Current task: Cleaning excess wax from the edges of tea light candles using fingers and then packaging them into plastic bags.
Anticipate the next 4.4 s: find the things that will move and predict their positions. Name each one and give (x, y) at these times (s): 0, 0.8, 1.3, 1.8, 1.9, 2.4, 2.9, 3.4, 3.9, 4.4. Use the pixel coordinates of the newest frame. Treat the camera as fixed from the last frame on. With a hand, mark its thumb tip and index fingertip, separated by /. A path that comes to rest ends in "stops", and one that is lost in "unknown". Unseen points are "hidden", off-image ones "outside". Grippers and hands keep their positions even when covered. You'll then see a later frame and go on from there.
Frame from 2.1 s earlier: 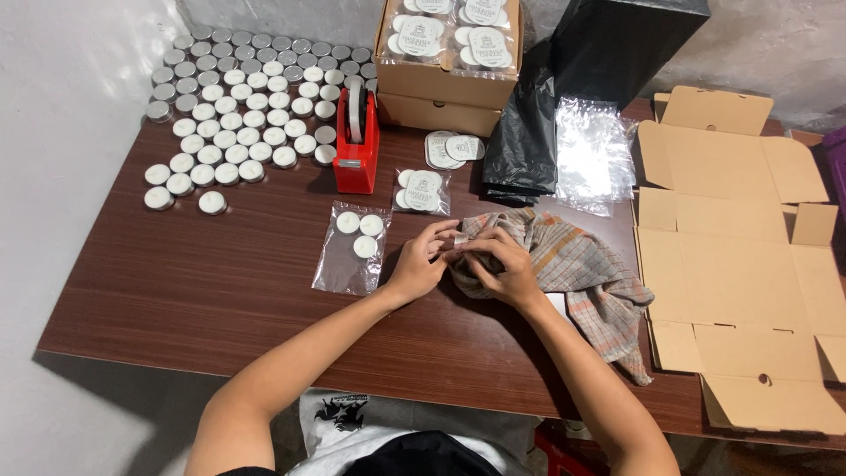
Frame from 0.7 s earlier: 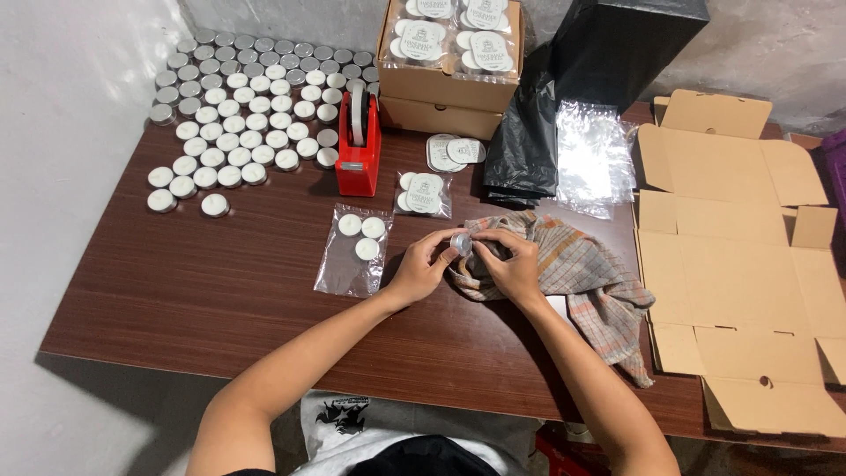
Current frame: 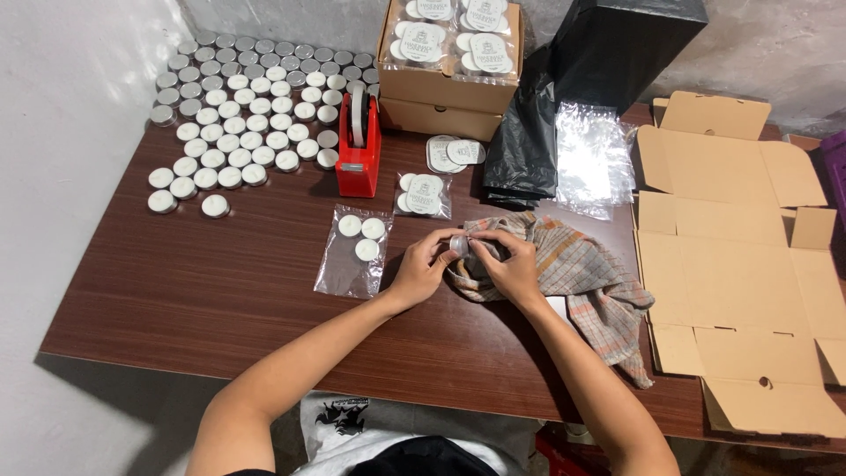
right hand: (470, 242)/(469, 234) (463, 255)/(467, 251) (467, 248)/(465, 237) (469, 246)/(463, 244) (468, 248)/(461, 250) (461, 258)/(456, 264) (474, 247)/(474, 245) (470, 241)/(466, 241) (471, 254)/(467, 223) (461, 261)/(473, 239)

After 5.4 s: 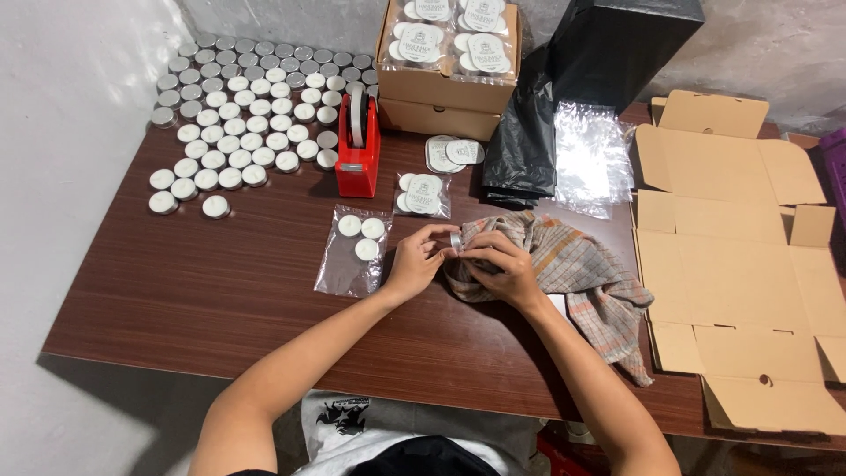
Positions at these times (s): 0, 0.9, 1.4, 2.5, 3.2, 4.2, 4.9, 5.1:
tea light candle: (456, 239) (466, 251) (458, 243) (458, 241) (458, 257) (356, 297) (344, 254) (344, 254)
left hand: (460, 246)/(456, 221) (468, 257)/(468, 232) (461, 249)/(459, 228) (461, 244)/(460, 227) (399, 288)/(402, 251) (340, 288)/(336, 287) stops
right hand: (462, 256)/(462, 255) (471, 242)/(477, 235) (465, 253)/(469, 237) (467, 248)/(466, 240) (458, 265)/(457, 244) (363, 309)/(356, 299) (364, 305)/(361, 295) (371, 297)/(370, 273)

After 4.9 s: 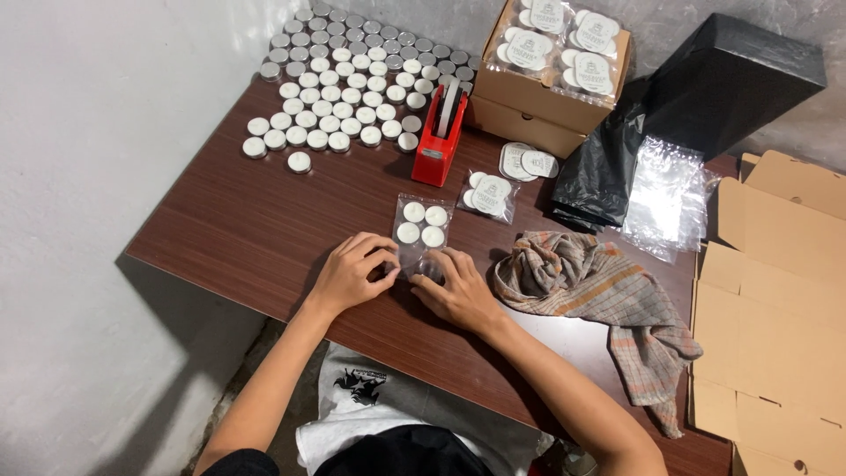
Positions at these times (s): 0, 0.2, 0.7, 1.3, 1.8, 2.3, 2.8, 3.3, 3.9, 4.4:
white printed label card: (539, 164) (539, 164) (539, 164) (530, 161) (487, 190) (465, 263) (440, 267) (417, 277) (428, 249) (420, 229)
left hand: (398, 269)/(394, 265) (395, 266)/(389, 263) (397, 270)/(396, 268) (395, 272)/(394, 270) (407, 251)/(406, 231) (442, 264)/(452, 255) (426, 265)/(429, 256) (396, 267)/(394, 261) (406, 264)/(404, 262) (411, 272)/(411, 264)
right hand: (415, 286)/(415, 276) (422, 280)/(428, 257) (500, 208)/(509, 193) (527, 164)/(531, 160) (509, 203)/(509, 185) (484, 253)/(476, 250) (457, 280)/(461, 281) (430, 296)/(433, 302) (431, 269)/(440, 279) (431, 262)/(433, 257)

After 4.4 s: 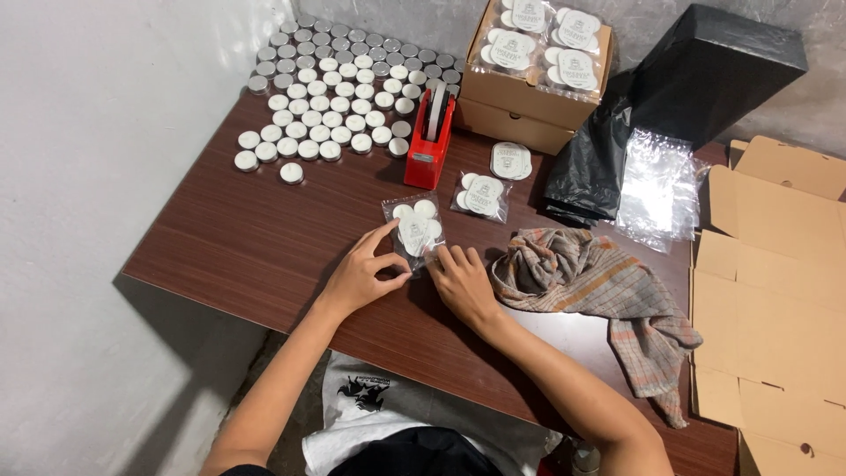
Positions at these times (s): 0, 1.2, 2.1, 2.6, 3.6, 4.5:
clear plastic bag of tea lights: (416, 234) (414, 238) (412, 237) (446, 253) (474, 250) (475, 252)
left hand: (408, 276)/(408, 268) (401, 282)/(400, 272) (382, 254)/(382, 257) (426, 217)/(426, 214) (459, 232)/(459, 221) (463, 224)/(469, 213)
right hand: (428, 264)/(429, 259) (442, 273)/(434, 258) (436, 267)/(434, 263) (486, 228)/(484, 225) (518, 229)/(517, 225) (515, 225)/(517, 220)

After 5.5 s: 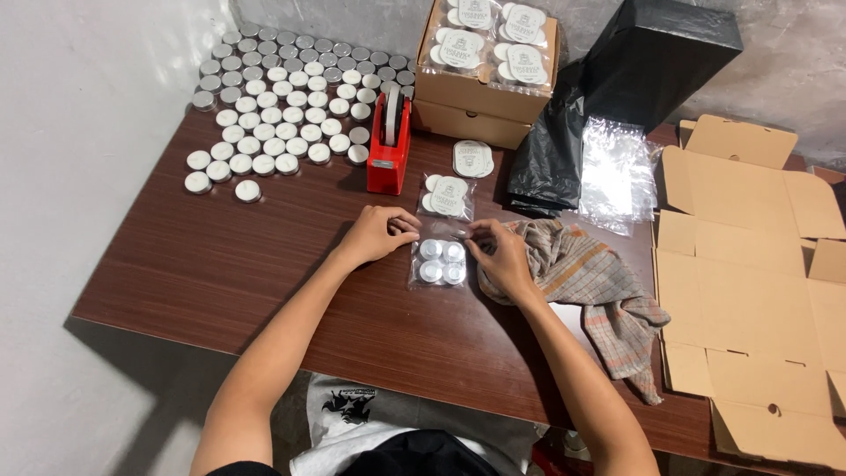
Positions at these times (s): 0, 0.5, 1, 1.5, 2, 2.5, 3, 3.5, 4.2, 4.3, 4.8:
left hand: (415, 237)/(420, 225) (416, 233)/(422, 223) (419, 247)/(417, 242) (421, 247)/(423, 245) (431, 271)/(432, 244) (429, 267)/(432, 241) (427, 264)/(428, 241) (429, 268)/(423, 250) (393, 149)/(389, 160) (388, 153)/(385, 159) (385, 150)/(383, 159)
right hand: (465, 244)/(468, 228) (469, 243)/(473, 225) (458, 269)/(452, 244) (447, 275)/(448, 250) (446, 266)/(453, 235) (449, 270)/(442, 241) stops

